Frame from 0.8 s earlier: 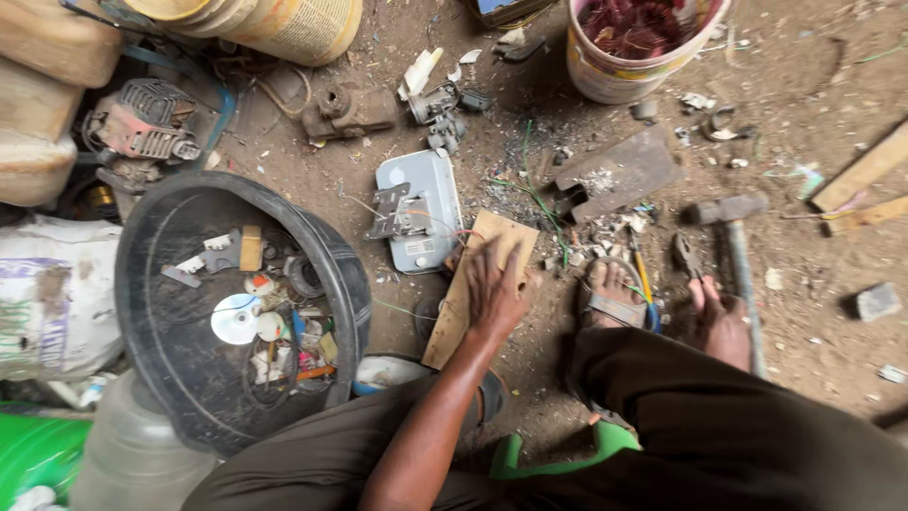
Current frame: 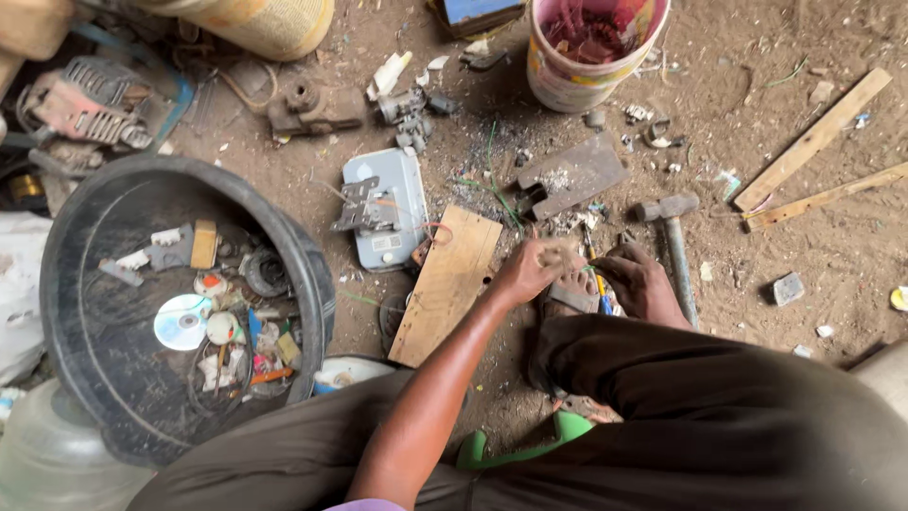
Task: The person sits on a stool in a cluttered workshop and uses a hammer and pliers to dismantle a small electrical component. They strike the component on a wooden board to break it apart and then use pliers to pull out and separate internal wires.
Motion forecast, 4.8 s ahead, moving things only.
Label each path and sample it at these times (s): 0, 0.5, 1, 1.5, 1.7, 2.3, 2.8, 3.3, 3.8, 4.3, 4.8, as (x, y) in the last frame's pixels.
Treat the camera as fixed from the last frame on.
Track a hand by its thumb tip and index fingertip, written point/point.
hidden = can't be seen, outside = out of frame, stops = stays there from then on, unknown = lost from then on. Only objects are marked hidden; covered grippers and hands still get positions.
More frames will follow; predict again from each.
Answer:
metal-handled hammer: (675, 248) (675, 248) (675, 248) (696, 230) (678, 206) (645, 195) (661, 207) (621, 192) (625, 183) (615, 196) (623, 182)
green wire piece: (586, 263) (602, 230) (592, 168) (583, 155) (580, 158) (565, 184) (568, 177) (574, 173) (579, 169) (584, 165) (579, 151)
left hand: (570, 259)/(568, 242) (569, 226)/(573, 230) (562, 184)/(562, 178) (545, 185)/(544, 185) (540, 188)/(540, 188) (537, 194)/(538, 194) (548, 201)/(547, 198) (565, 177)/(567, 179) (557, 170)/(561, 165) (562, 183)/(561, 182) (557, 165)/(558, 163)
right hand: (604, 278)/(599, 265) (631, 243)/(628, 238) (689, 210)/(705, 208) (696, 257)/(698, 263) (678, 231)/(681, 228) (660, 218)/(654, 225) (658, 214)/(658, 223) (632, 214)/(644, 219) (637, 207)/(640, 220) (633, 214)/(641, 226) (632, 210)/(640, 213)

